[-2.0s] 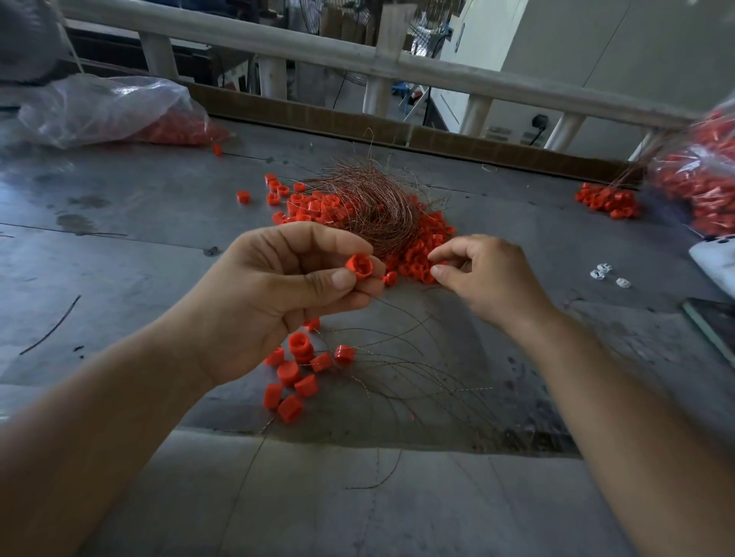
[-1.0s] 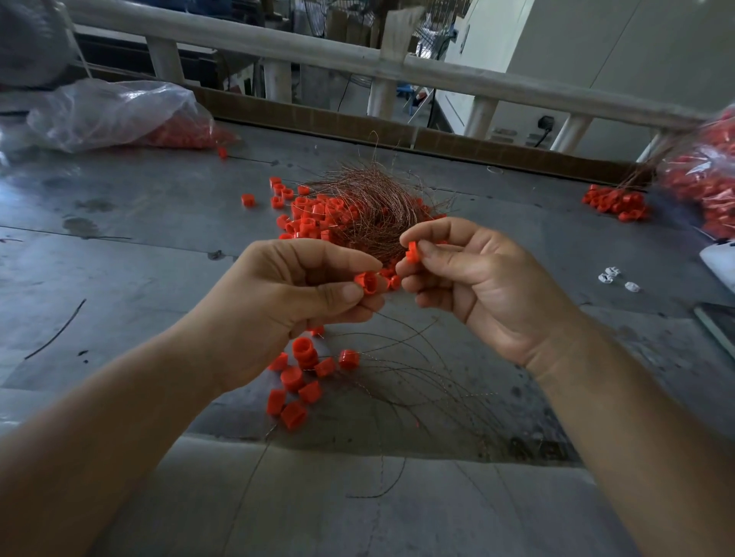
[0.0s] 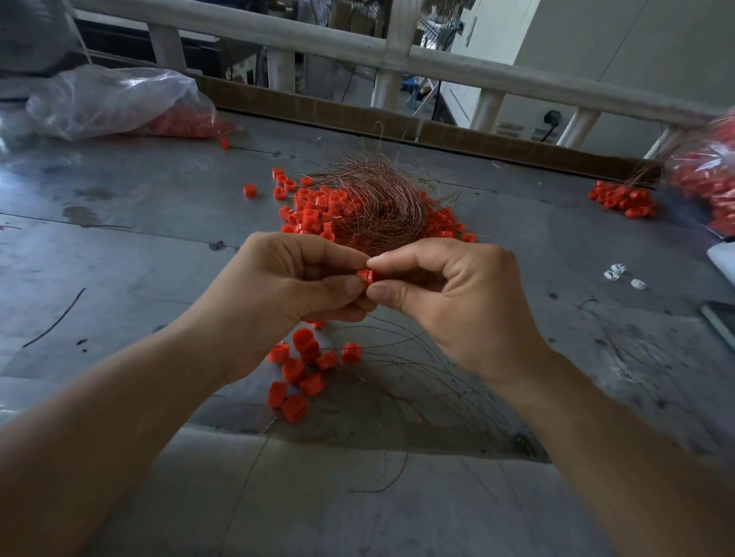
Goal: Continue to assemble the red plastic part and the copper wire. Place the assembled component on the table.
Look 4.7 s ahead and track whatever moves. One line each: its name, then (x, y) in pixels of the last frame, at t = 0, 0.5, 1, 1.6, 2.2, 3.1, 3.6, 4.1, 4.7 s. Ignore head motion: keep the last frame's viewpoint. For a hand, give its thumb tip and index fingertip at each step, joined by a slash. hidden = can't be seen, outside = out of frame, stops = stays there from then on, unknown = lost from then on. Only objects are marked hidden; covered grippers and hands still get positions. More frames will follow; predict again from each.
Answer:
red plastic cap: (364, 277) (367, 280) (371, 294) (358, 284) (341, 271) (311, 315) stops
thin copper wire: (413, 335) (418, 350) (422, 362) hidden hidden hidden hidden hidden hidden
left hand: (361, 298)/(384, 275) (362, 297)/(392, 281) (378, 320)/(390, 280) (399, 300)/(395, 230) (356, 259)/(379, 212) (279, 243)/(283, 219) (277, 257)/(287, 243) (358, 293)/(370, 288) (356, 290)/(369, 285)
right hand: (361, 288)/(360, 255) (358, 294)/(366, 269) (350, 307)/(338, 270) (359, 301)/(355, 306) (349, 300)/(335, 266) (357, 327)/(374, 330) (358, 312)/(373, 318) (384, 275)/(382, 238) (407, 255)/(409, 247)

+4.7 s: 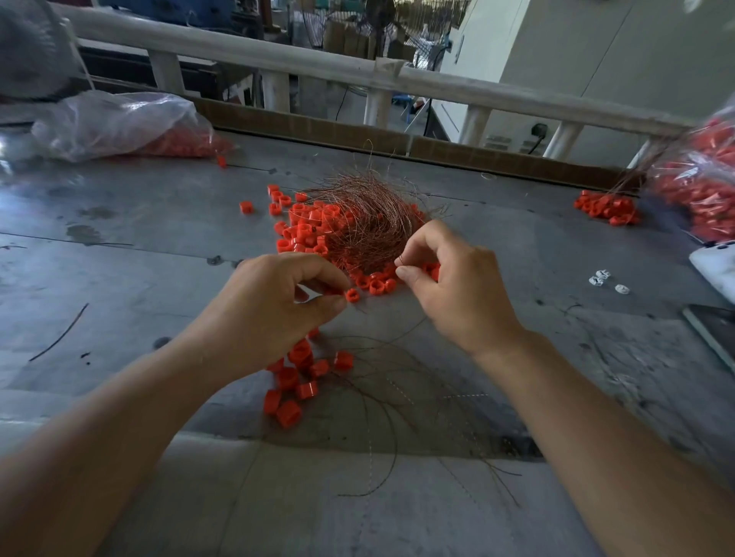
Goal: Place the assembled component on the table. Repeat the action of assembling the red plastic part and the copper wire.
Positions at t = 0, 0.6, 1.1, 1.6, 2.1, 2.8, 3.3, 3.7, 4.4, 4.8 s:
red plastic cap: hidden hidden (335, 270) (344, 270) (348, 272) (357, 278) (353, 274) stops
thin copper wire: (390, 262) (399, 243) (455, 196) (370, 262) (366, 274) (373, 276) (374, 275) (442, 335) (442, 331) (439, 328)
left hand: (349, 300)/(360, 295) (350, 301)/(363, 297) (344, 296)/(352, 258) (347, 299)/(359, 257) (345, 301)/(363, 256) (344, 306)/(373, 257) (343, 298)/(375, 252) (349, 299)/(377, 261) (368, 303)/(379, 266) (368, 325)/(378, 254)
right hand: (397, 266)/(399, 258) (412, 244)/(404, 232) (469, 186)/(474, 159) (384, 255)/(370, 248) (367, 273)/(379, 249) (362, 279)/(378, 259) (368, 281)/(379, 262) (371, 292)/(389, 263) (366, 284)/(376, 280) (368, 272)/(375, 278)

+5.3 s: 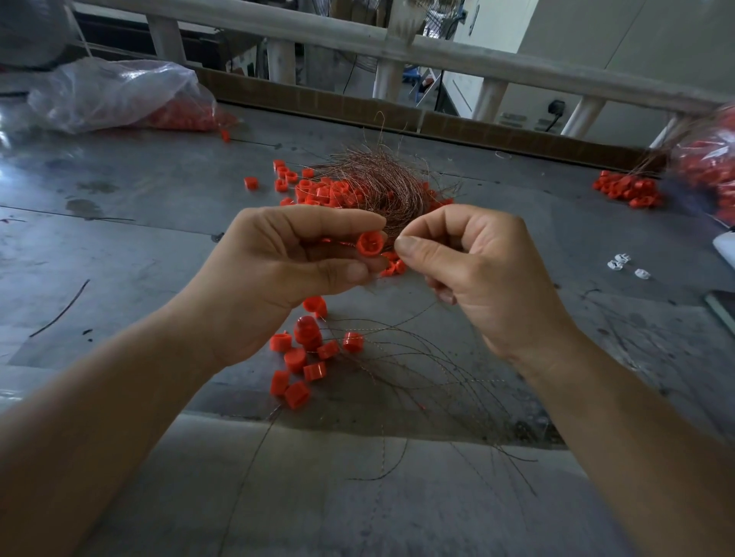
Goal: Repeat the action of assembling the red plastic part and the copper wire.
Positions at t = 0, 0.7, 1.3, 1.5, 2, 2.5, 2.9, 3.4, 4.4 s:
red plastic cap: (370, 243) (371, 247) (369, 247) (369, 248) (369, 244) (365, 245) (367, 249) (369, 260) (366, 259)
thin copper wire: (452, 308) (459, 322) (461, 321) (462, 323) (457, 323) (412, 320) (410, 318) (408, 329) (405, 333)
small red plastic insert: hidden hidden hidden hidden hidden hidden hidden (422, 230) (386, 250)
left hand: (365, 282)/(393, 223) (352, 277)/(388, 220) (365, 271)/(385, 218) (364, 275)/(395, 228) (361, 269)/(392, 239) (356, 271)/(386, 239) (359, 272)/(389, 244) (357, 282)/(396, 249) (359, 280)/(381, 251)
right hand: (385, 241)/(395, 250) (380, 248)/(390, 259) (382, 247)/(392, 257) (381, 250)/(389, 260) (371, 267)/(381, 268) (457, 247)/(451, 241) (446, 249)/(441, 249) (426, 230)/(417, 227) (372, 269)/(373, 234)

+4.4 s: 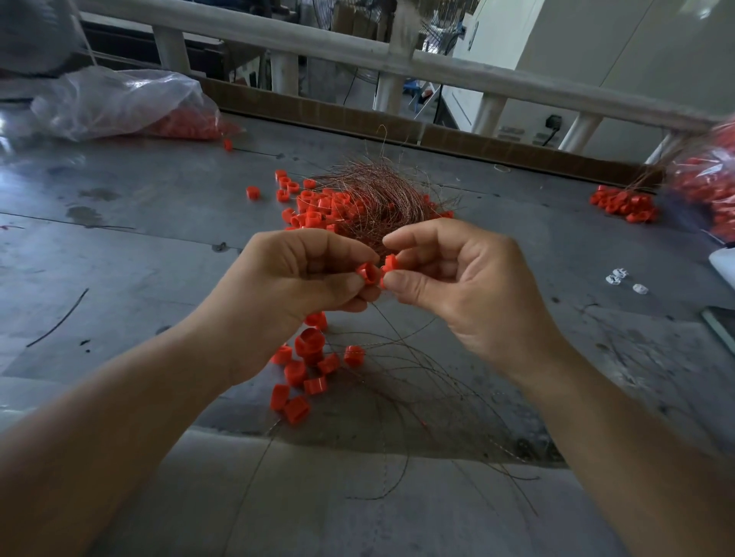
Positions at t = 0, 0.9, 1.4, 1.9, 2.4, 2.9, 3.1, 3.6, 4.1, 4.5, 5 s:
red plastic cap: (369, 273) (366, 283) (367, 286) (366, 286) (374, 293) (385, 294) (384, 295) (388, 310) (391, 291) (391, 292) (347, 275)
thin copper wire: (407, 347) (391, 362) (416, 366) (439, 372) (458, 377) hidden hidden hidden hidden hidden (456, 351)
small red plastic insert: (389, 264) (373, 282) (373, 286) (369, 286) (378, 294) hidden hidden hidden hidden hidden hidden
left hand: (361, 294)/(384, 265) (365, 299)/(400, 270) (366, 302)/(402, 275) (363, 304)/(396, 272) (383, 326)/(399, 293) (407, 318)/(414, 232) (407, 315)/(406, 221) (414, 330)/(417, 225) (402, 288)/(392, 204) (395, 280)/(392, 207) (367, 296)/(383, 219)
right hand: (375, 283)/(376, 248) (358, 299)/(361, 268) (363, 297)/(363, 255) (359, 301)/(362, 265) (367, 313)/(372, 279) (365, 300)/(367, 292) (364, 297)/(365, 293) (367, 314)/(366, 307) (371, 307)/(368, 270) (373, 311)/(366, 250) (384, 282)/(377, 280)

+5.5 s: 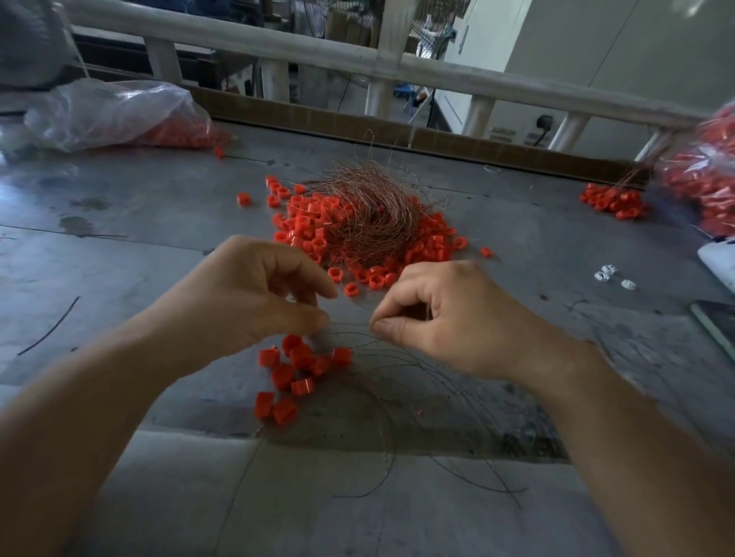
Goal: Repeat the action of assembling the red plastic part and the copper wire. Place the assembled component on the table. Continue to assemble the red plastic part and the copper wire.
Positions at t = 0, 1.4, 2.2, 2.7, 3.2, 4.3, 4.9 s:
red plastic cap: hidden (272, 257) (332, 270) (329, 268) hidden (333, 262) (340, 258)
thin copper wire: hidden hidden hidden (383, 254) (355, 261) (371, 257) (370, 251)
left hand: (335, 334)/(351, 292) (270, 251)/(280, 235) (337, 283)/(352, 259) (335, 289)/(352, 255) (329, 250)/(338, 245) (353, 288)/(365, 258) (343, 286)/(365, 251)
right hand: (362, 325)/(359, 327) (385, 286)/(383, 293) (368, 289)/(364, 238) (392, 257)/(388, 248) (374, 263)/(363, 257) (382, 253)/(379, 254) (376, 249)/(372, 249)

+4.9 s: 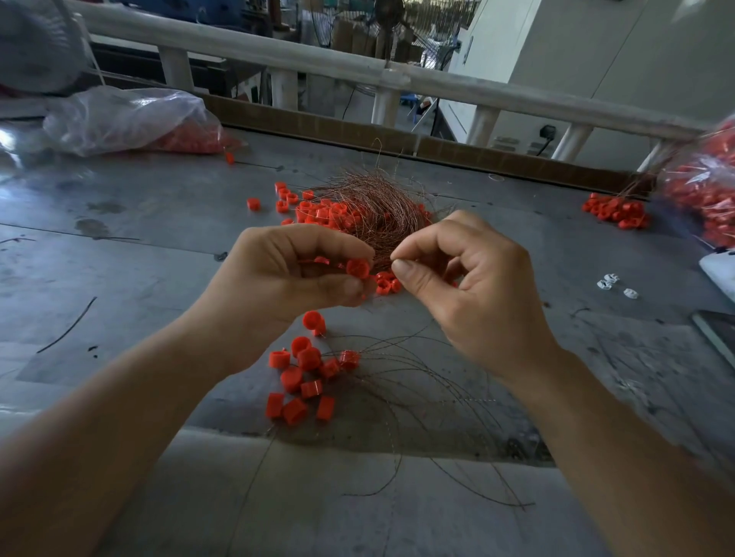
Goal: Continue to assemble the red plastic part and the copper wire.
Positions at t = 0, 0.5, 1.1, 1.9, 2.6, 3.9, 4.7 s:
red plastic cap: (357, 269) (355, 266) (364, 263) (367, 259) (370, 271) (370, 281) (372, 285)
thin copper wire: (385, 262) (389, 256) (386, 263) (385, 271) (409, 341) (404, 352) (405, 357)
small red plastic insert: hidden hidden hidden hidden hidden (402, 268) (387, 280)
left hand: (360, 296)/(381, 262) (354, 293)/(381, 255) (351, 290)/(384, 249) (358, 286)/(385, 249) (359, 294)/(388, 263) (360, 296)/(392, 268) (364, 301)/(387, 283)
right hand: (390, 260)/(386, 260) (397, 256)/(394, 256) (391, 263)/(387, 263) (382, 275)/(382, 274) (453, 248)/(450, 253) (407, 275)/(395, 262) (382, 281)/(383, 269)

